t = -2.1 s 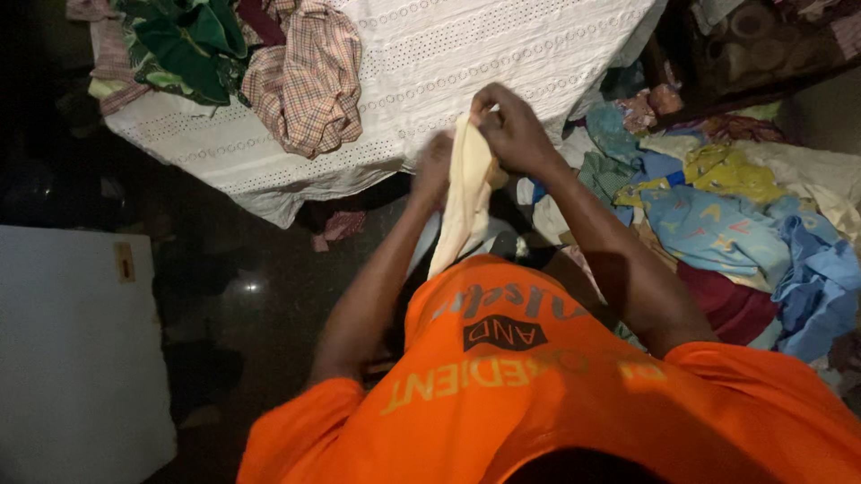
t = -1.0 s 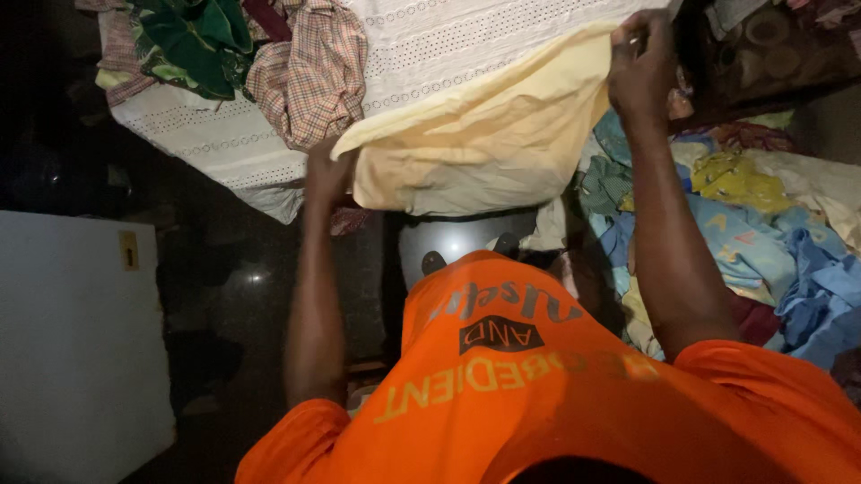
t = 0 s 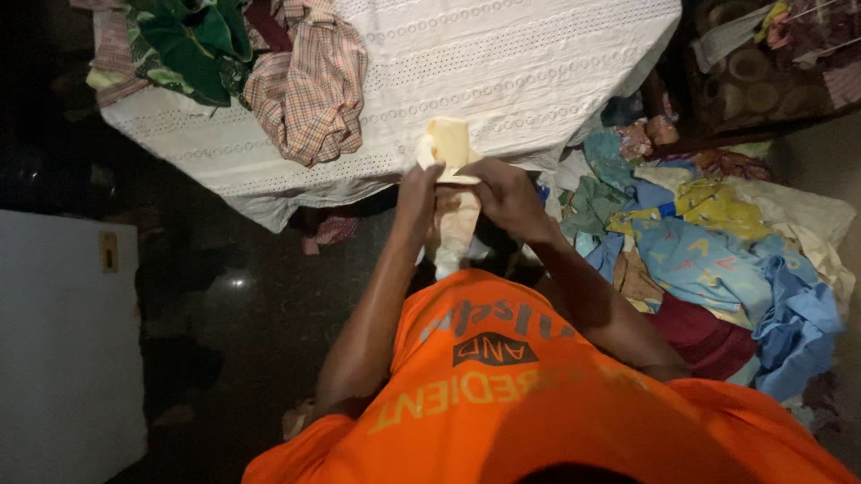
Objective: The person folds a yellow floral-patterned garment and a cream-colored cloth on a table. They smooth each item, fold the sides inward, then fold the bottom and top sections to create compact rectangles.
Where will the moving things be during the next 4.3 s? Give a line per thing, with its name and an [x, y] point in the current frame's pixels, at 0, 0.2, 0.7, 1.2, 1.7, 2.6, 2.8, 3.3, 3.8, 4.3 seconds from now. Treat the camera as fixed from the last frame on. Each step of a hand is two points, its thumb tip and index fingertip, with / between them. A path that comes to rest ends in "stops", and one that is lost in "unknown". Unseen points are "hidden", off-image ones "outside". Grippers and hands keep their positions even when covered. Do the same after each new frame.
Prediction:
cream embroidered pillowcase: [453, 204] [462, 195] [504, 190] [511, 176] [491, 151] [499, 59] [488, 15] outside outside outside
left hand: [440, 164]/[447, 169] [451, 173]/[432, 150] [448, 213]/[446, 201] [377, 198]/[371, 190] [327, 148]/[329, 148] [324, 25]/[329, 24] outside outside outside outside
right hand: [471, 182]/[461, 172] [473, 166]/[468, 158] [553, 111]/[544, 104] [651, 79]/[645, 76] [625, 99]/[623, 95] outside outside outside outside outside

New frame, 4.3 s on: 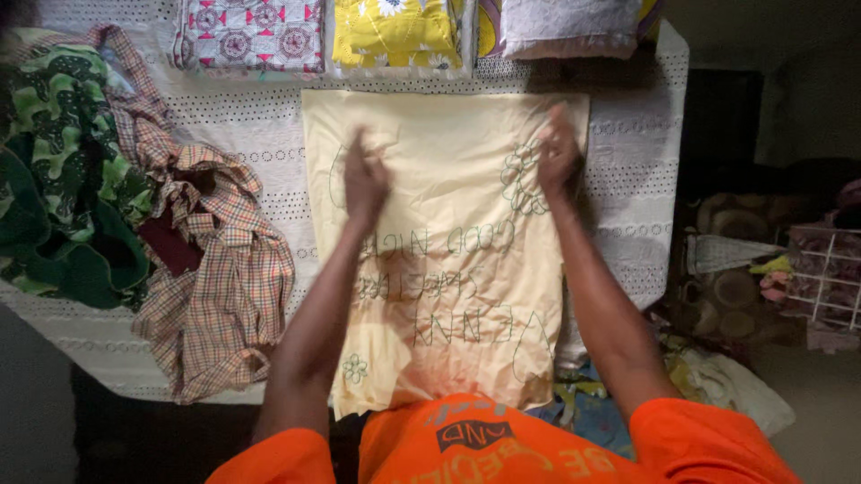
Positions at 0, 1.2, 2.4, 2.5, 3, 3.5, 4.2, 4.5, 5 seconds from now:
cream embroidered pillowcase: [447, 249] [455, 271] [456, 309] [455, 307] [443, 314] [451, 324] [449, 316] [445, 312] [451, 307]
left hand: [373, 167]/[361, 136] [336, 303]/[328, 302] [334, 380]/[337, 380] [348, 390]/[343, 391] [338, 406]/[336, 405] [372, 425]/[362, 405] [353, 401]/[338, 394] [351, 404]/[337, 389] [347, 417]/[337, 399]
right hand: [546, 135]/[558, 106] [567, 257]/[568, 250] [571, 355]/[565, 346] [558, 363]/[556, 354] [564, 369]/[565, 362] [563, 400]/[554, 382] [562, 381]/[574, 378] [540, 381]/[554, 368] [561, 385]/[571, 366]

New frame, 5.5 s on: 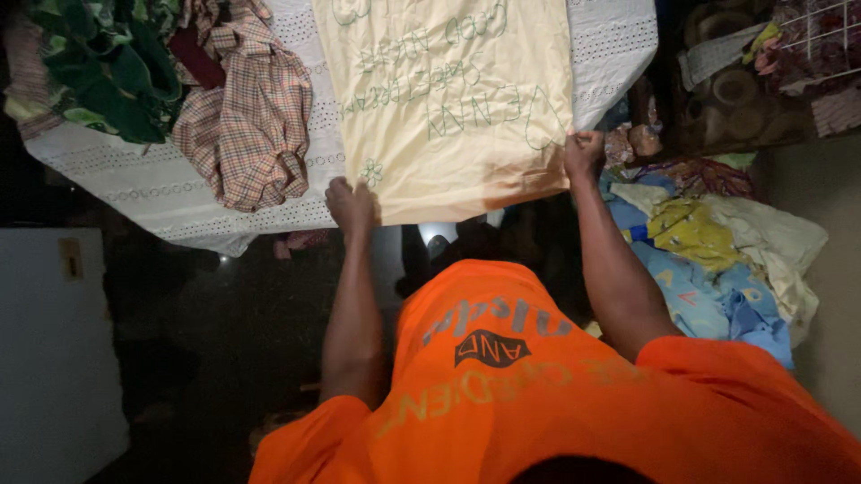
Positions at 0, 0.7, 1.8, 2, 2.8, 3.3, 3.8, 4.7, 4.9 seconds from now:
cream embroidered pillowcase: [452, 78] [467, 47] stops
left hand: [364, 184]/[350, 185] [433, 146]/[417, 120] [394, 112]/[369, 94] [395, 109]/[368, 91] [399, 60]/[371, 33] outside outside outside outside
right hand: [571, 136]/[581, 135] [467, 143]/[457, 125] [422, 83]/[398, 69] [409, 6]/outside outside outside outside outside outside

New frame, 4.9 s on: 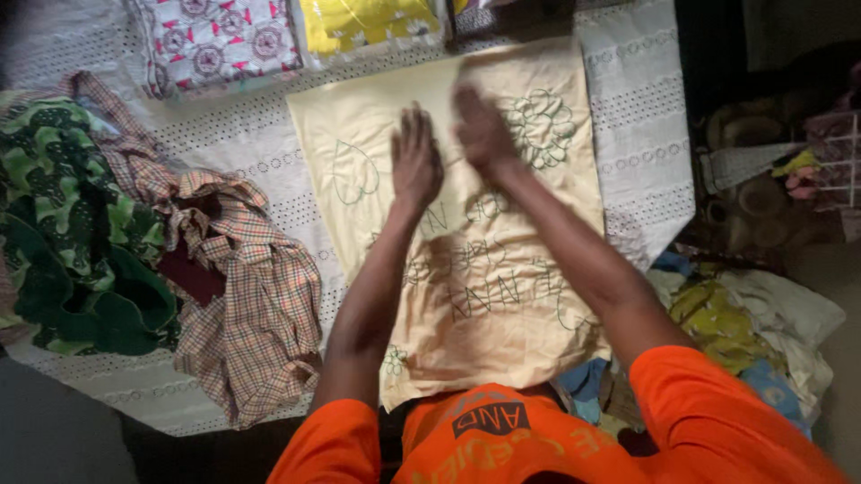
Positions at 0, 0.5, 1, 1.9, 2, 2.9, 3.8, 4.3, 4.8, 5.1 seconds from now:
cream embroidered pillowcase: [460, 226] [460, 226] [460, 226] [460, 226] [460, 226] [455, 226] [461, 225] [442, 232] [428, 243] [430, 226]
left hand: [431, 145]/[417, 114] [353, 206]/[332, 181] [456, 262]/[449, 235] [411, 358]/[393, 337] [410, 357]/[392, 336] [522, 179]/[513, 159] [589, 68]/[571, 43] [552, 35]/[541, 33] [416, 59]/[410, 69] [342, 80]/[340, 87]
right hand: [458, 123]/[457, 83] [535, 157]/[555, 122] [469, 264]/[467, 237] [556, 293]/[578, 269] [557, 291]/[580, 269] [591, 202]/[588, 197] [579, 155]/[587, 130] [570, 199]/[577, 191] [456, 225]/[464, 221] [366, 231]/[374, 226]

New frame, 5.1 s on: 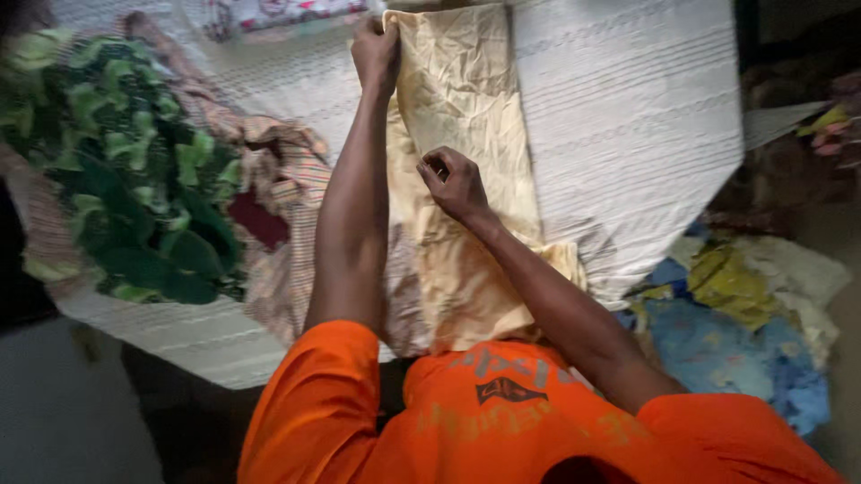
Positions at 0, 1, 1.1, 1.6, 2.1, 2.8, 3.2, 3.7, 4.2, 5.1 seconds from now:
cream embroidered pillowcase: [471, 175] [468, 195] [465, 193] [486, 190] [482, 192] [479, 179] [481, 181] [477, 184] [474, 175] [495, 216]
left hand: [393, 19]/[388, 28] [348, 205]/[340, 180] [367, 212]/[358, 187] [459, 258]/[447, 230] [407, 109]/[396, 97] [383, 37]/[371, 32] [383, 36]/[373, 34] [412, 95]/[399, 71] [418, 229]/[429, 200] [433, 224]/[424, 208]
right hand: [421, 166]/[427, 162] [399, 200]/[403, 191] [402, 203]/[404, 193] [426, 215]/[425, 198] [433, 222]/[427, 202] [430, 213]/[425, 195] [431, 209]/[424, 195] [428, 214]/[425, 201] [450, 231]/[455, 223] [489, 356]/[478, 328]

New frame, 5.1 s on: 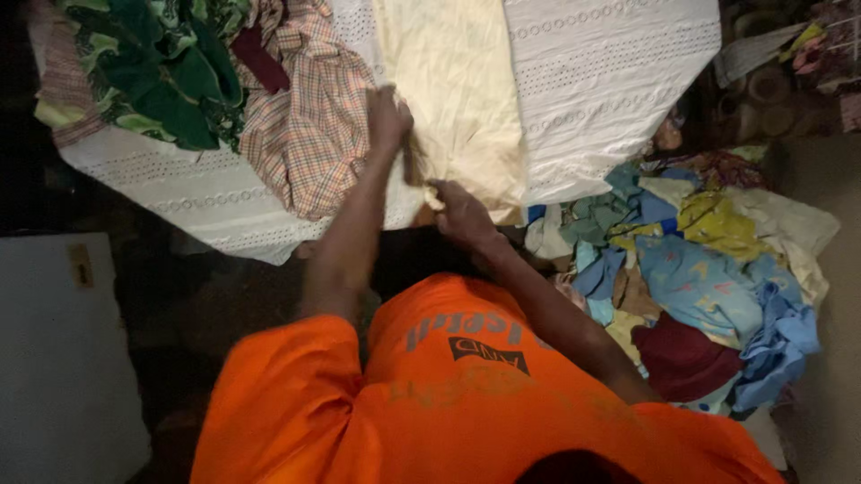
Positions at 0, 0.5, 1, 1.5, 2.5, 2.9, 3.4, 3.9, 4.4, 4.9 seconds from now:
cream embroidered pillowcase: [451, 67] [462, 89] [465, 95] [457, 90] [478, 87] [483, 84] [472, 81] [475, 84] [471, 82] [470, 74]
left hand: [401, 102]/[392, 85] [444, 199]/[435, 206] [454, 163]/[452, 167] [444, 192]/[447, 189] [524, 232]/[520, 220] [442, 194]/[452, 192] [442, 187]/[433, 189] [454, 187]/[437, 177] [452, 193]/[430, 193] [454, 177]/[431, 160]
right hand: [440, 210]/[430, 180] [473, 222]/[477, 187] [519, 199]/[534, 174] [511, 202]/[525, 180] [522, 191]/[517, 179] [524, 208]/[519, 202] [511, 217]/[500, 201] [528, 184]/[540, 182] [527, 201]/[533, 184] [518, 175]/[517, 160]

